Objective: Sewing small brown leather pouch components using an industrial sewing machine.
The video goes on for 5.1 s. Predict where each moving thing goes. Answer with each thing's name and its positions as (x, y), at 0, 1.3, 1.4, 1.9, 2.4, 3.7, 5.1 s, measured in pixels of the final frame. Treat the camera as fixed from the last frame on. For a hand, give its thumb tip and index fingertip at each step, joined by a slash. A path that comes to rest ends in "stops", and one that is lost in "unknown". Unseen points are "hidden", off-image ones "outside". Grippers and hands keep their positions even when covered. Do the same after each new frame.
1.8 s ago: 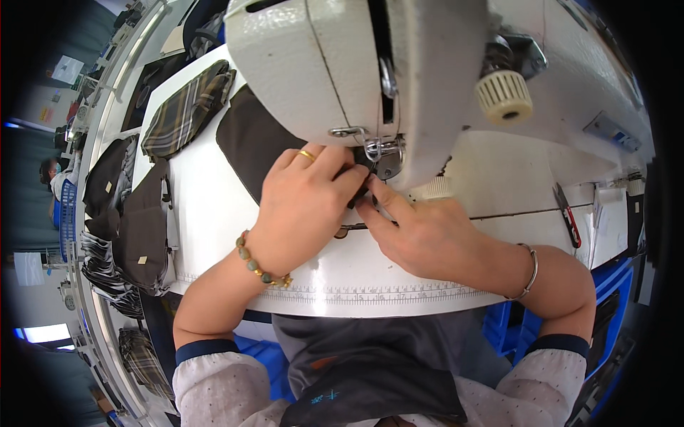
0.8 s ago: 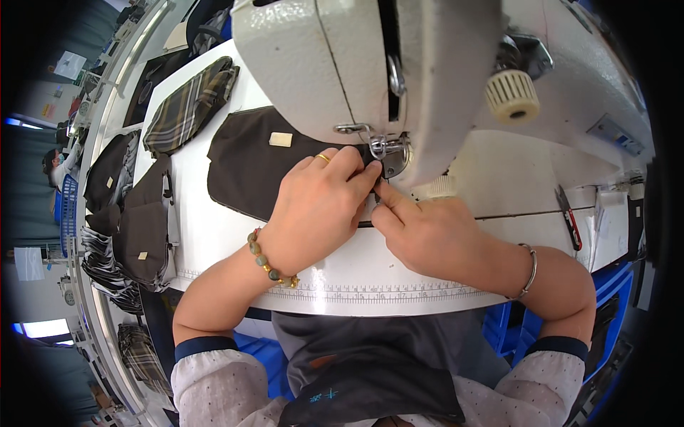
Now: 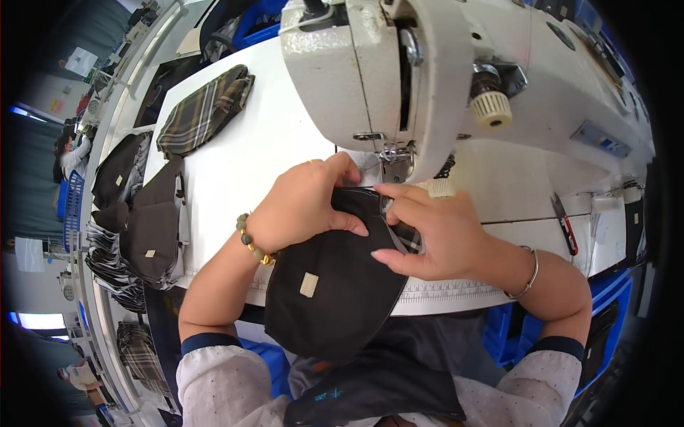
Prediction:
dark brown pouch panel with sticker: (333, 278) (339, 271) (336, 272) (317, 268) (284, 202) (285, 151) (331, 223)
left hand: (362, 227)/(353, 179) (365, 242)/(370, 233) (364, 244)/(370, 233) (361, 235)/(366, 227) (359, 211)/(373, 173) (357, 189)/(368, 175) (353, 309)/(357, 300)
right hand: (386, 252)/(401, 226) (386, 238)/(398, 232) (388, 245)/(397, 240) (401, 244)/(385, 240) (403, 220)/(384, 199) (402, 209)/(396, 195) (389, 299)/(404, 297)

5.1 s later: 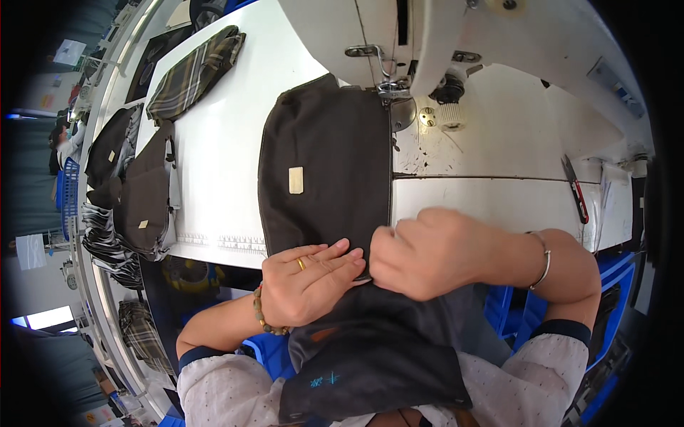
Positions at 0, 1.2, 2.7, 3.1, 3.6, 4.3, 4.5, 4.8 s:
dark brown pouch panel with sticker: (326, 176) (324, 105) (294, 134) (291, 130) (290, 123) (399, 236) (556, 295) (565, 342)
left hand: (352, 270)/(356, 260) (369, 181)/(384, 148) (384, 176)/(380, 138) (384, 161)/(383, 127) (348, 189)/(326, 124) (398, 328)/(378, 254) (349, 269)/(310, 199) (338, 231)/(308, 178)
right hand: (391, 260)/(407, 257) (403, 204)/(398, 183) (427, 157)/(436, 157) (426, 154)/(437, 156) (422, 148)/(433, 151) (443, 277)/(445, 255) (559, 336)/(576, 325) (560, 376)/(572, 370)

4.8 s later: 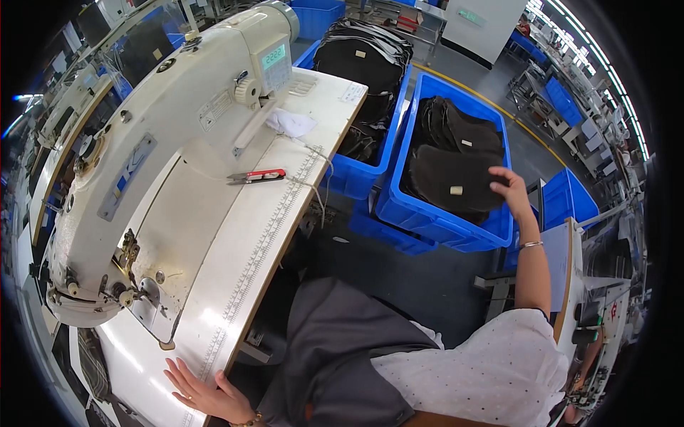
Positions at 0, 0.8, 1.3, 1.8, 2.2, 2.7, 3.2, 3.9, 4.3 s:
dark brown pouch panel with sticker: (454, 179) (426, 175) hidden hidden hidden hidden hidden hidden hidden
plaid fabric panel: (92, 363) (92, 363) (92, 363) (92, 357) (74, 390) (131, 367) (155, 364) (167, 371) (170, 366)
left hand: (213, 367)/(175, 360) (230, 368)/(186, 361) (131, 382)/(119, 375) (95, 349)/(95, 348) unknown
right hand: (489, 186)/(489, 168) (421, 188)/(412, 156) (413, 123)/(411, 125) (219, 327)/(205, 322) (209, 342)/(201, 336) (177, 331)/(161, 312) (194, 327)/(193, 327) (190, 317)/(188, 323) (192, 331)/(180, 339)

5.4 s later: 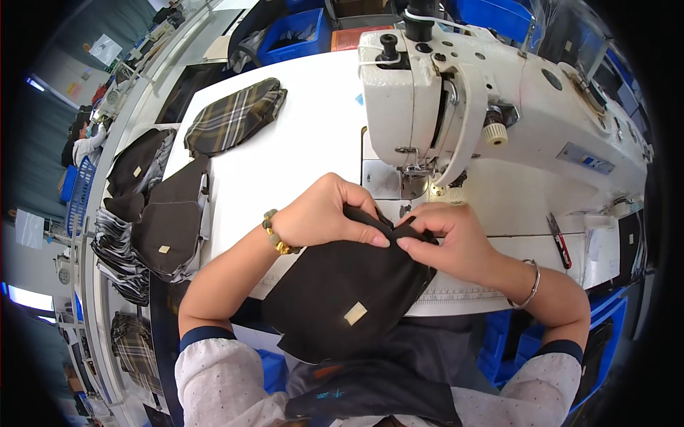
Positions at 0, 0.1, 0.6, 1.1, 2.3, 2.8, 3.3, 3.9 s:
dark brown panel with gray backing: (347, 286) (352, 280) (362, 284) (369, 286) (383, 281) (365, 264) (371, 261) (342, 265)
left hand: (380, 248)/(375, 233) (386, 236)/(373, 227) (387, 248)/(373, 240) (390, 253)/(369, 244) (395, 255)/(394, 244) (368, 221)/(365, 216) (365, 219)/(363, 214) (370, 208)/(366, 207)
right hand: (404, 246)/(409, 242) (411, 238)/(419, 235) (413, 249)/(424, 246) (412, 252)/(426, 248) (410, 252)/(418, 248) (413, 245)/(422, 245) (412, 245)/(415, 236) (412, 257)/(398, 247)

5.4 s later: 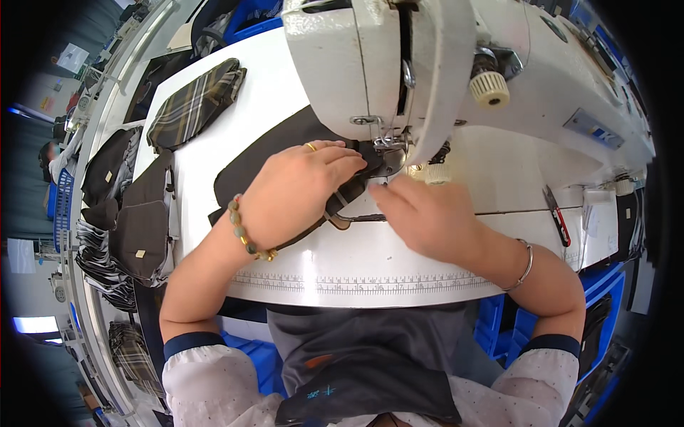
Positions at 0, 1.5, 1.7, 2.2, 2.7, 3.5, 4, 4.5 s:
dark brown panel with gray backing: (273, 162) (276, 162) (274, 162) (282, 172) (308, 179) (316, 184) stops
left hand: (322, 182)/(358, 162) (363, 181)/(367, 170) (360, 184)/(373, 164) (361, 188)/(366, 171) (355, 213)/(371, 193) (347, 229)/(369, 190) (357, 227)/(381, 195) (358, 262)/(361, 216)
right hand: (384, 210)/(371, 181) (380, 234)/(365, 205) (376, 238)/(367, 206) (376, 247)/(376, 207) (371, 269)/(373, 218) (387, 232)/(378, 206) (387, 245)/(381, 226) (389, 231)/(383, 208)

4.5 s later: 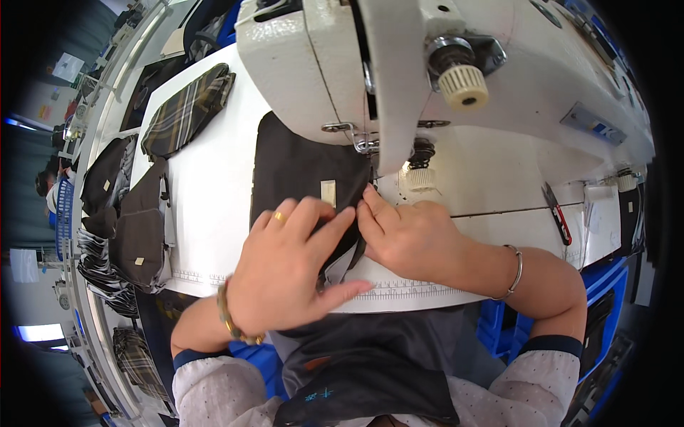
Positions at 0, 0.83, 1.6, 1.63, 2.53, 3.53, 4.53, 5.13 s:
dark brown panel with gray backing: (308, 190) (309, 200) (305, 172) (306, 169) (308, 167) (286, 137) (289, 147) (289, 147)
left hand: (349, 268)/(350, 221) (341, 265)/(363, 227) (336, 230)/(366, 207) (335, 226)/(366, 203) (342, 237)/(371, 221) (341, 189)/(363, 178) (349, 199)/(355, 186) (350, 206)/(356, 188)
right hand: (381, 234)/(373, 211) (380, 279)/(378, 264) (387, 253)/(375, 235) (388, 250)/(375, 231) (385, 266)/(373, 246) (377, 223)/(372, 202) (374, 246)/(366, 223) (376, 248)/(366, 225)

